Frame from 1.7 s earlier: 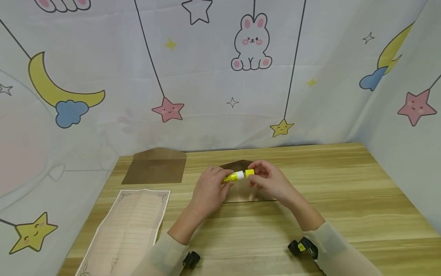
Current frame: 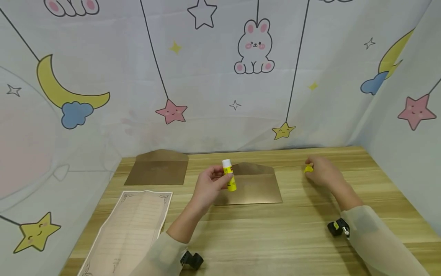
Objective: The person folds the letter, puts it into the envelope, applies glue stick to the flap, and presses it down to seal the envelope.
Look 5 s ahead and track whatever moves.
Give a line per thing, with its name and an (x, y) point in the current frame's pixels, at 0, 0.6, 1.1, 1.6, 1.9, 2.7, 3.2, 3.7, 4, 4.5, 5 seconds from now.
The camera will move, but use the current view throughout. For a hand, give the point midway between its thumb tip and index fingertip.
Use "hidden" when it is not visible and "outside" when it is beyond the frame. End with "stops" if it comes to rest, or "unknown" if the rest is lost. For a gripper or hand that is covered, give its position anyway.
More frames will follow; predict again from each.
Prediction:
right hand: (300, 167) (258, 166) (234, 180) stops

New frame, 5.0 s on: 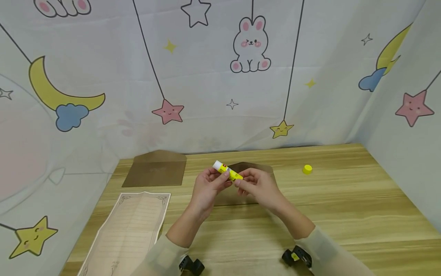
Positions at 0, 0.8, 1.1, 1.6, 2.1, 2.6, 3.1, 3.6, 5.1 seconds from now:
yellow glue stick: (228, 171) (228, 171) (227, 171) (227, 171) (227, 171) (227, 171) (227, 171) (228, 170) (265, 169)
left hand: (223, 170) (224, 170) (224, 170) (223, 170) (222, 170) (223, 170) (223, 170) (224, 169) (226, 185)
right hand: (232, 180) (233, 180) (232, 179) (232, 180) (231, 179) (232, 180) (232, 179) (232, 175) (265, 166)

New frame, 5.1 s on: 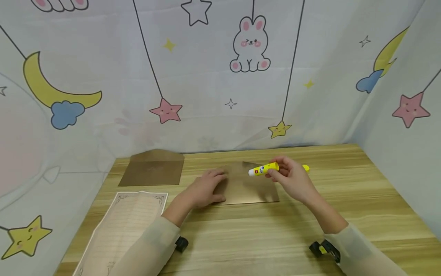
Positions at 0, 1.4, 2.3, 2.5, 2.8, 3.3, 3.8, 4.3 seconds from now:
yellow glue stick: (264, 169) (236, 177) (254, 175) (242, 177) (232, 179) (256, 176) (241, 178) (241, 177)
right hand: (263, 166) (228, 171) (244, 169) (234, 171) (224, 172) (247, 168) (233, 172) (233, 170)

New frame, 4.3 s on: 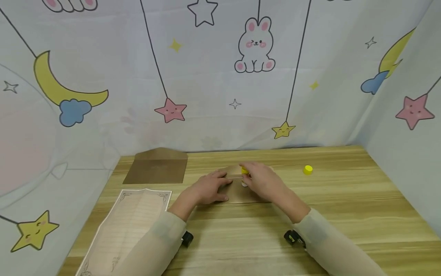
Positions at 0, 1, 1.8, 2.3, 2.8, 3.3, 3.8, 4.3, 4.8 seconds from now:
yellow glue stick: (245, 176) (261, 160) (241, 162) (235, 167) stops
left hand: (226, 188) (228, 184) (230, 163) (231, 164) (227, 161) stops
right hand: (237, 170) (261, 155) (245, 163) (240, 168) (239, 168) stops

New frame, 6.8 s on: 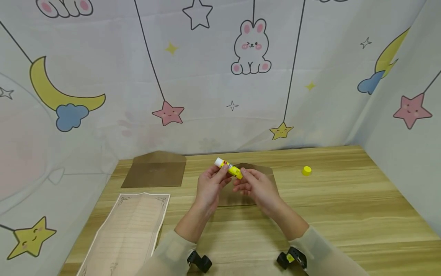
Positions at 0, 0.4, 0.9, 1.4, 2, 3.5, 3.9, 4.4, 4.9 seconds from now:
yellow glue stick: (229, 168) (229, 168) (229, 169) (229, 168) (221, 166) (226, 179) (226, 179) (227, 180) (229, 181)
yellow glue stick cap: (307, 170) (307, 170) (307, 170) (307, 170) (307, 170) (303, 168) (279, 163) (252, 170) (246, 176)
left hand: (224, 164) (224, 164) (224, 164) (224, 164) (219, 161) (226, 179) (225, 179) (226, 181) (228, 181)
right hand: (235, 171) (235, 173) (235, 173) (234, 174) (251, 165) (296, 166) (273, 162) (247, 170) (242, 175)

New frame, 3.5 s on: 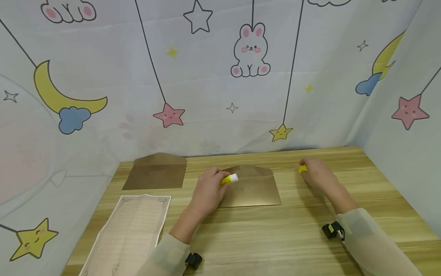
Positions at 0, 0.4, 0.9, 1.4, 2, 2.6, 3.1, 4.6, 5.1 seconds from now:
yellow glue stick cap: (303, 169) (278, 163) (252, 171) (246, 177) (245, 178) (243, 179) stops
right hand: (295, 167) (273, 163) (247, 171) (243, 176) (241, 178) (239, 178) stops

